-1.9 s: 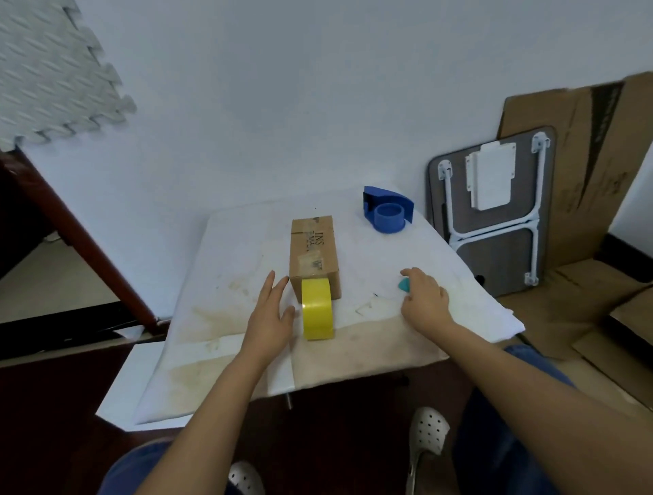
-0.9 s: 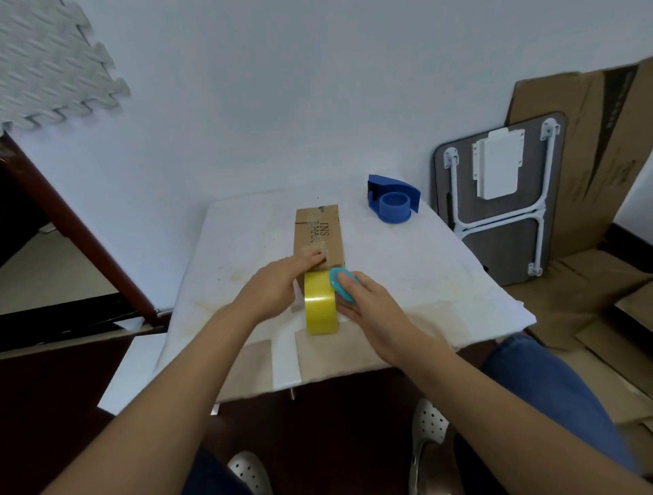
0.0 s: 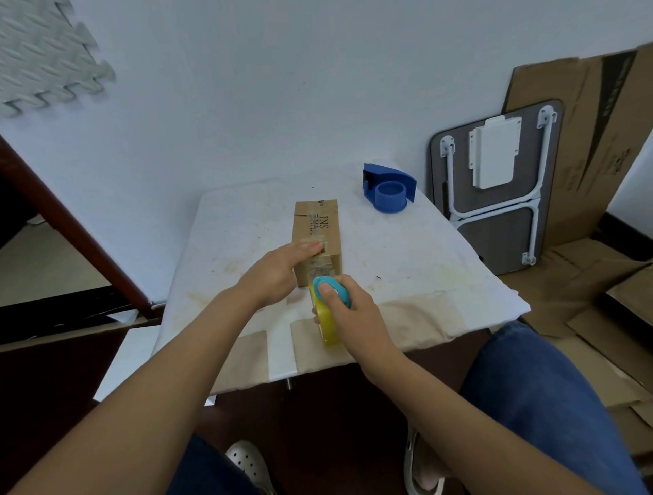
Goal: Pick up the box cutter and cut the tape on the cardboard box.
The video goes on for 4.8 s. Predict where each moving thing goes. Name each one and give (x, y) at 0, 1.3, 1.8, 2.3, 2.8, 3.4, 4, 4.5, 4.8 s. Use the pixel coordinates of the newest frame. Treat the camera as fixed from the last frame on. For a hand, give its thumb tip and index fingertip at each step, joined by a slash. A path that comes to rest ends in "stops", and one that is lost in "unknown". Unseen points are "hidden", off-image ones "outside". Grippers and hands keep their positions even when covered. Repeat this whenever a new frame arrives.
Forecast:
teal box cutter: (332, 291) (350, 280) (348, 280) (367, 273) (352, 240) (326, 236) (325, 236) (326, 236) (328, 231)
yellow tape roll: (324, 312) (323, 302) (321, 298) (323, 297) (324, 298) (321, 301) (315, 318) stops
left hand: (279, 274)/(319, 242) (324, 261)/(318, 250) (317, 262)/(320, 246) (308, 236)/(315, 225) (317, 249)/(323, 275) (326, 271)/(333, 276) (328, 283)/(330, 295) (317, 281)/(326, 281) (318, 281)/(328, 280)
right hand: (321, 279)/(317, 281) (343, 271)/(337, 274) (344, 271)/(333, 274) (366, 270)/(351, 275) (346, 233)/(343, 243) (319, 233)/(320, 231) (318, 233)/(317, 232) (320, 232)/(316, 230) (320, 226)/(315, 228)

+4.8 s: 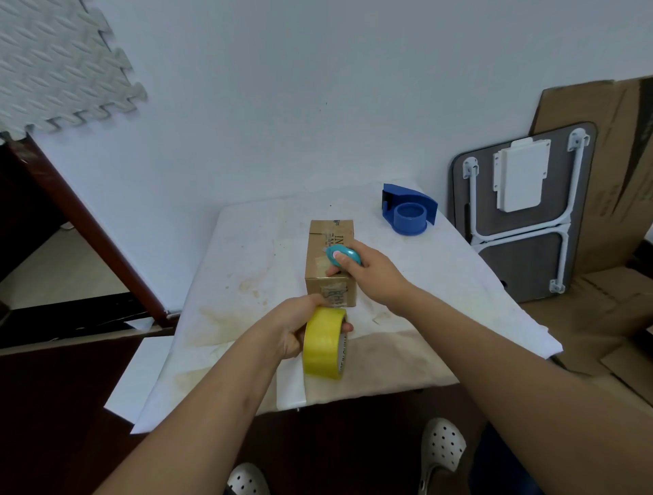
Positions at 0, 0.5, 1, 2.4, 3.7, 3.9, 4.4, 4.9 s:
teal box cutter: (344, 256) (344, 280) (340, 292) (341, 295) (349, 275) (358, 276) (382, 293) (391, 302)
yellow tape roll: (325, 342) (325, 344) (325, 343) (324, 344) (299, 354) (302, 347) (328, 342) (360, 335)
left hand: (332, 307)/(342, 305) (340, 305)/(348, 305) (334, 307)/(342, 306) (331, 306)/(340, 309) (314, 314)/(322, 319) (317, 306)/(323, 307) (326, 307)/(335, 304) (354, 307)/(358, 302)
right hand: (337, 249)/(331, 251) (335, 279)/(340, 279) (334, 290)/(339, 286) (340, 293)/(339, 288) (340, 273)/(343, 277) (351, 271)/(346, 277) (370, 294)/(366, 292) (362, 307)/(375, 301)

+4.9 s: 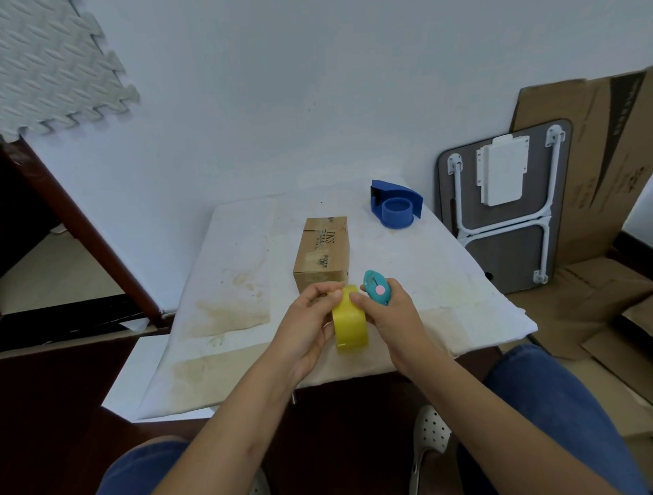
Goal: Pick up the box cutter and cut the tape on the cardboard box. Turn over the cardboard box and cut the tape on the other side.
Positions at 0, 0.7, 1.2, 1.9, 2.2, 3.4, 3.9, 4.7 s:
teal box cutter: (377, 288) (397, 263) (401, 274) (362, 296) (359, 296) (382, 267) (375, 255) (346, 243)
yellow tape roll: (349, 318) (409, 270) (408, 276) stops
left hand: (343, 293)/(346, 288) (285, 270)/(315, 246) (294, 284)/(318, 247) (300, 285)/(320, 248) (298, 284)/(321, 248) (337, 275)/(318, 263) (345, 292)/(321, 261) (326, 290)/(323, 257)
right hand: (350, 293)/(363, 288) (400, 263)/(404, 258) (379, 275)/(393, 274) (336, 292)/(340, 295) (335, 291)/(346, 292) (362, 266)/(373, 265) (374, 250)/(374, 242) (330, 281)/(328, 249)

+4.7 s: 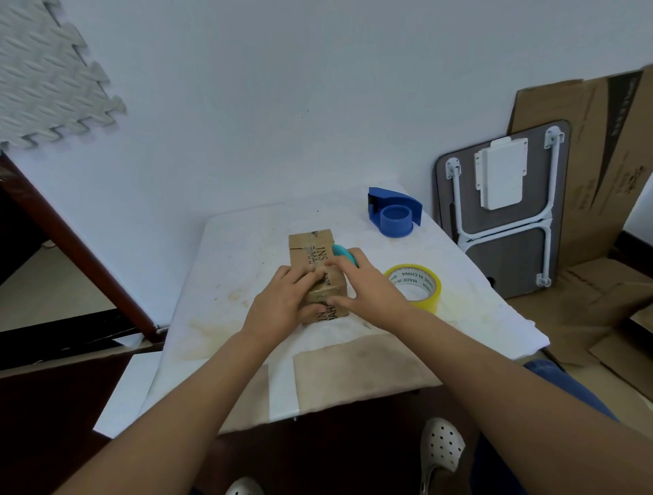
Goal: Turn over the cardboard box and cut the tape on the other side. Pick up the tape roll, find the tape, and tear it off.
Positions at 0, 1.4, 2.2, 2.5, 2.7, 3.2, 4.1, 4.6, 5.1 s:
teal box cutter: (345, 256) (416, 282) (396, 303) (403, 298) (385, 296) stops
yellow tape roll: (412, 291) (396, 291) (372, 313) (363, 335) (363, 339) (360, 342) stops
small brown cardboard box: (317, 276) (310, 263) stops
left hand: (325, 306)/(321, 271) (345, 295)/(358, 260) (355, 281)/(358, 282) (352, 300)/(354, 302) (352, 305)/(355, 305) (346, 310)/(358, 303) (342, 310)/(337, 307) (341, 307)/(349, 298) (345, 309)/(352, 298)
right hand: (329, 297)/(326, 263) (401, 304)/(398, 285) (372, 313)/(374, 301) (377, 307)/(376, 290) (360, 317)/(358, 297) (354, 317)/(358, 302) (361, 310)/(361, 307) stops

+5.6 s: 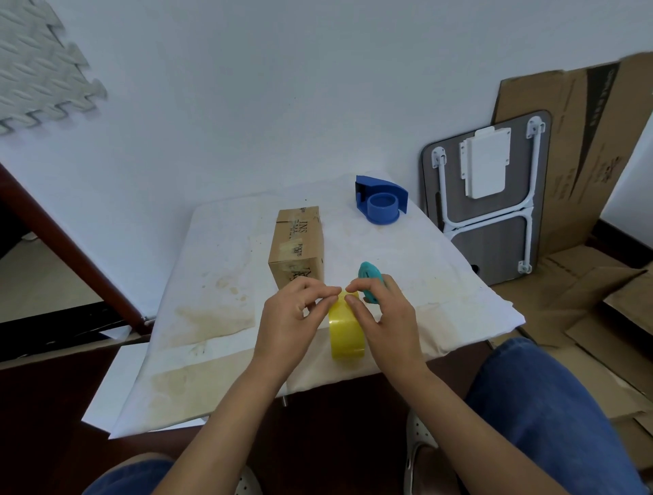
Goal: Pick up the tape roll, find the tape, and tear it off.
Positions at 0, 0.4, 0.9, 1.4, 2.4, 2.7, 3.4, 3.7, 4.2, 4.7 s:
teal box cutter: (371, 282) (369, 276) (370, 277) (371, 278) (360, 280) (370, 303) (373, 295) (369, 298) (366, 301) (379, 265)
yellow tape roll: (347, 325) (342, 325) (342, 325) (344, 326) (329, 333) (329, 328) (340, 319) (336, 320) (335, 321) (368, 282)
left hand: (333, 296)/(340, 288) (330, 294)/(336, 285) (331, 296)/(338, 289) (329, 298)/(339, 294) (321, 301)/(323, 297) (326, 300)/(325, 301) (335, 304)/(336, 310) (324, 298)/(327, 300) (321, 298)/(323, 291) (289, 301)/(309, 298)
right hand: (347, 294)/(347, 287) (345, 288)/(347, 290) (345, 289)/(346, 292) (348, 296)/(342, 290) (332, 298)/(331, 292) (330, 316)/(339, 318) (341, 312)/(342, 303) (338, 315)/(337, 303) (339, 318)/(336, 305) (367, 293)/(362, 275)

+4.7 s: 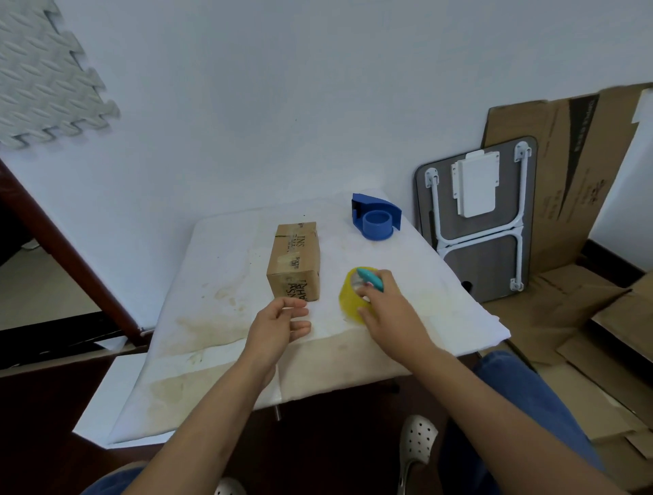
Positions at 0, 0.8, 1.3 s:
teal box cutter: (371, 279) (413, 238) (388, 256)
yellow tape roll: (361, 295) (388, 265) (388, 265)
left hand: (285, 312)/(305, 309) (298, 283)/(313, 277) (283, 284)/(299, 278)
right hand: (360, 305)/(355, 288) (407, 248)/(394, 235) (395, 255)/(392, 251)

